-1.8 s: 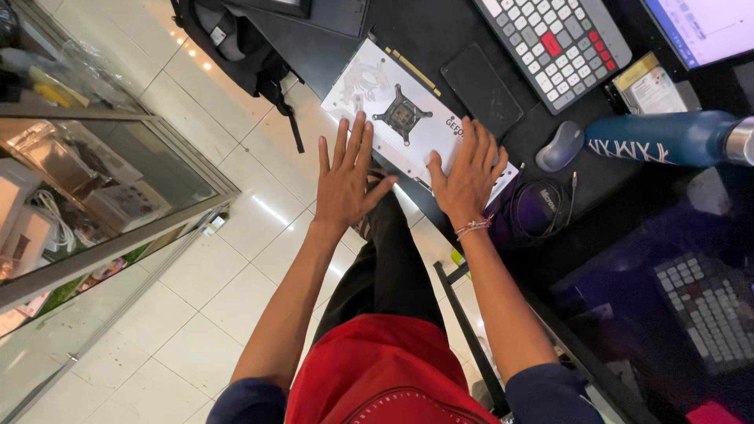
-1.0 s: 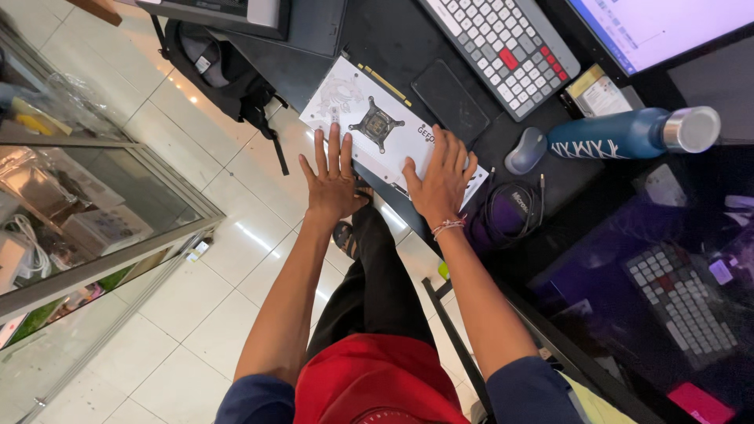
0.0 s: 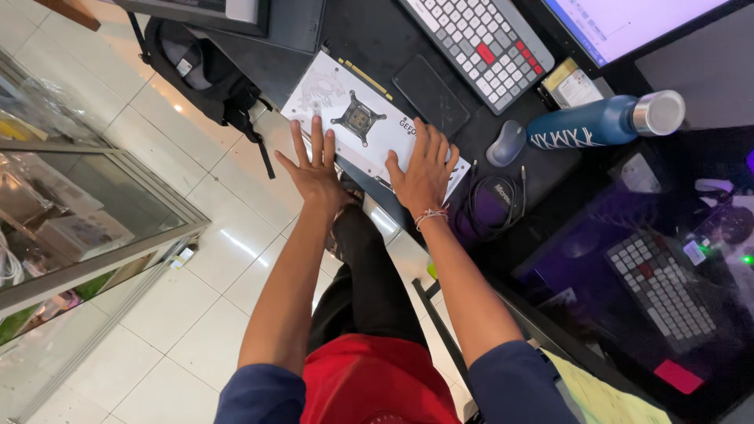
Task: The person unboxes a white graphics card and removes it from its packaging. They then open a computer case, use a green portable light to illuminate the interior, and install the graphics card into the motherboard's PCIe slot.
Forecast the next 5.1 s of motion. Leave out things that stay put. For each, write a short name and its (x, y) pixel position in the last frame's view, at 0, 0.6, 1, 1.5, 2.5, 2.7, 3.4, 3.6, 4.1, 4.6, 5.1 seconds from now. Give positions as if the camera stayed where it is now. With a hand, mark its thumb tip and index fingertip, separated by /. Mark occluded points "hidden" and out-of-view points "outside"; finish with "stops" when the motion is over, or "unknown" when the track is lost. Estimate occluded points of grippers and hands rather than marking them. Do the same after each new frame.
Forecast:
white triple-fan graphics card: (373, 130) (373, 130) (373, 130) (385, 130) outside (110, 60) outside outside outside outside outside
left hand: (354, 198)/(328, 133) (349, 178)/(353, 83) (369, 148)/(347, 65) (351, 55)/(306, 71) outside outside outside outside outside outside outside
right hand: (392, 153)/(418, 121) (386, 155)/(417, 120) (430, 170)/(471, 155) (451, 169)/(454, 183) (504, 71)/outside (433, 140)/outside (393, 177)/outside (407, 178)/(423, 9) (431, 189)/(444, 73) (399, 227)/(429, 42) (491, 120)/(444, 53)

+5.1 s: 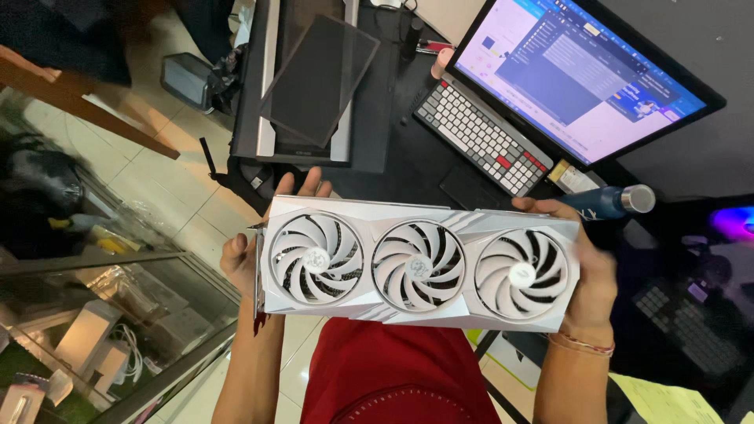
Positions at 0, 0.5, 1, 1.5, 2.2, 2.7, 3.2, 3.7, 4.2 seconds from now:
white triple-fan graphics card: (418, 263) (429, 265) (439, 273) (418, 274) (414, 280) (419, 277) (422, 273) (424, 270) (425, 265)
left hand: (244, 239)/(290, 178) (255, 236)/(307, 172) (268, 232)/(322, 170) (254, 238)/(308, 180) (247, 253)/(300, 192) (254, 253)/(306, 192) (263, 245)/(313, 189) (269, 237)/(321, 185) (274, 230)/(324, 183)
right hand: (580, 243)/(541, 209) (569, 257)/(536, 217) (626, 253)/(547, 231) (573, 270)/(529, 228) (550, 284)/(522, 222) (582, 254)/(515, 222) (570, 245)/(516, 221) (565, 243)/(516, 219) (541, 247)/(517, 219)

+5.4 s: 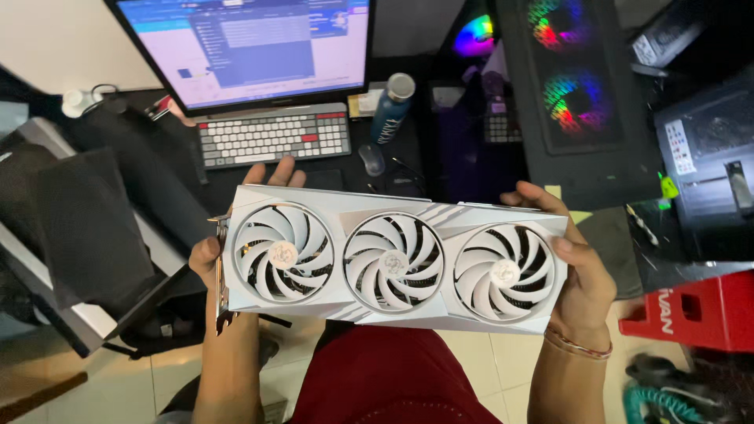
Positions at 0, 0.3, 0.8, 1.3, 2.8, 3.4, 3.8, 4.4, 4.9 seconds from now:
white triple-fan graphics card: (395, 260) (537, 320) outside outside outside outside outside outside outside
left hand: (211, 245)/(261, 162) (395, 275)/(423, 191) (713, 346)/(720, 323) outside outside outside outside outside outside/(704, 263)
right hand: (558, 241)/(522, 184) (688, 327)/(648, 268) outside outside outside outside outside outside outside

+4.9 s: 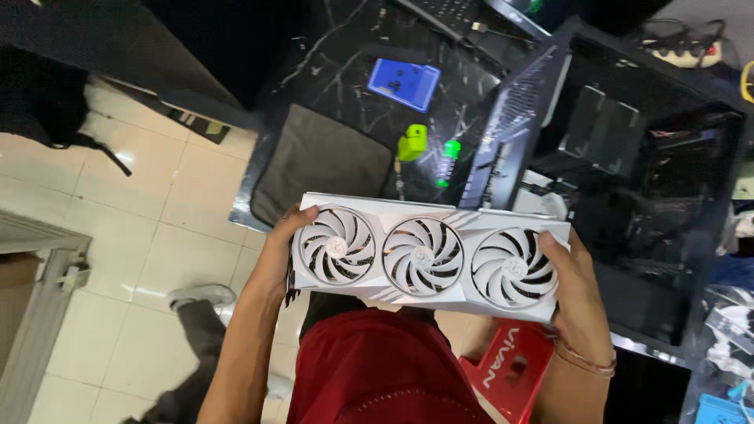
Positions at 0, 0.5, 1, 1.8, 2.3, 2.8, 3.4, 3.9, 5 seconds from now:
white triple-fan graphics card: (424, 256) (236, 222) (257, 209) (253, 211) (237, 212) (233, 211) (249, 211) (176, 210) outside
left hand: (319, 207)/(325, 202) (126, 210)/(165, 210) (187, 233)/(200, 245) (191, 238)/(198, 246) (182, 235)/(192, 244) (181, 235)/(192, 244) (181, 236)/(192, 245) (112, 241)/(137, 241) outside
right hand: (531, 215)/(553, 214) (329, 160)/(334, 158) (288, 139)/(300, 150) (244, 157)/(241, 134) (216, 196)/(213, 190) (224, 208)/(212, 203) (293, 145)/(305, 149) (209, 147)/(209, 130) outside

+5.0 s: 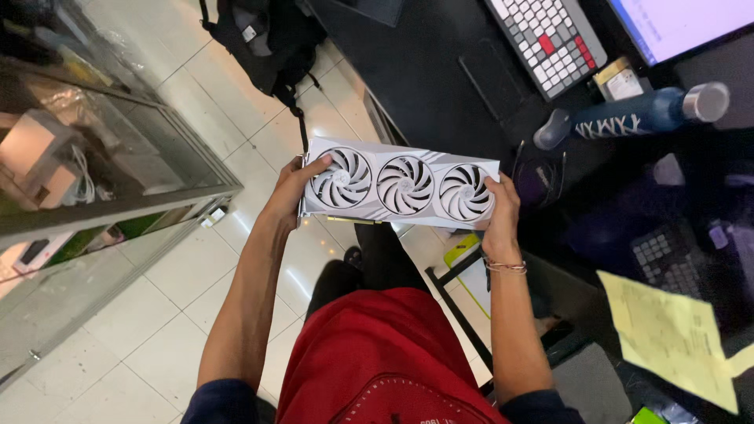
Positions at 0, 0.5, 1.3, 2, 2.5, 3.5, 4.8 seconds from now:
white triple-fan graphics card: (402, 185) (424, 111) (400, 109) (428, 118) (456, 104) (458, 101) (455, 125)
left hand: (336, 159)/(326, 160) (378, 46)/(354, 70) (333, 62)/(338, 81) (382, 66)/(355, 80) (428, 45)/(401, 40) (418, 44)/(403, 21) (423, 57)/(412, 56)
right hand: (487, 180)/(488, 169) (494, 123)/(498, 128) (491, 110)/(492, 116) (499, 122)/(501, 129) (517, 121)/(519, 135) (514, 132)/(518, 149) (522, 175)/(518, 174)

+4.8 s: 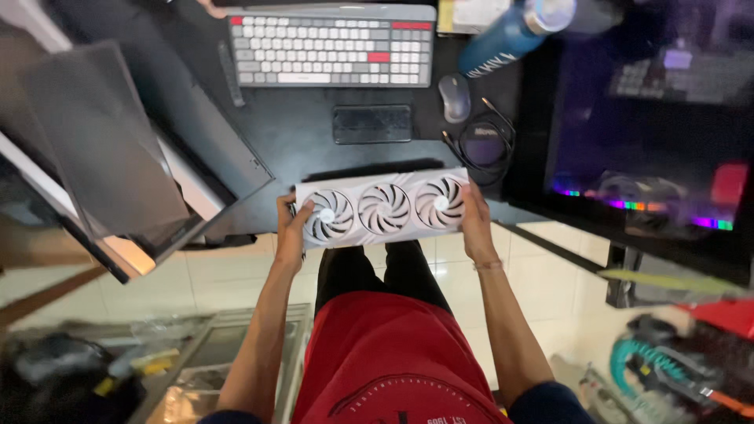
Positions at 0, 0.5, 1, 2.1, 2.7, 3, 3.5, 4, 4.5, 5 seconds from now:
white triple-fan graphics card: (383, 207) (488, 295) (679, 377) (724, 261) (724, 250) stops
left hand: (311, 200)/(302, 198) (433, 246)/(423, 234) (651, 312)/(619, 294) (745, 220)/(704, 198) outside/(719, 178) outside outside outside outside outside
right hand: (466, 180)/(462, 171) (573, 317)/(572, 300) outside outside outside/(743, 288) outside outside outside outside outside

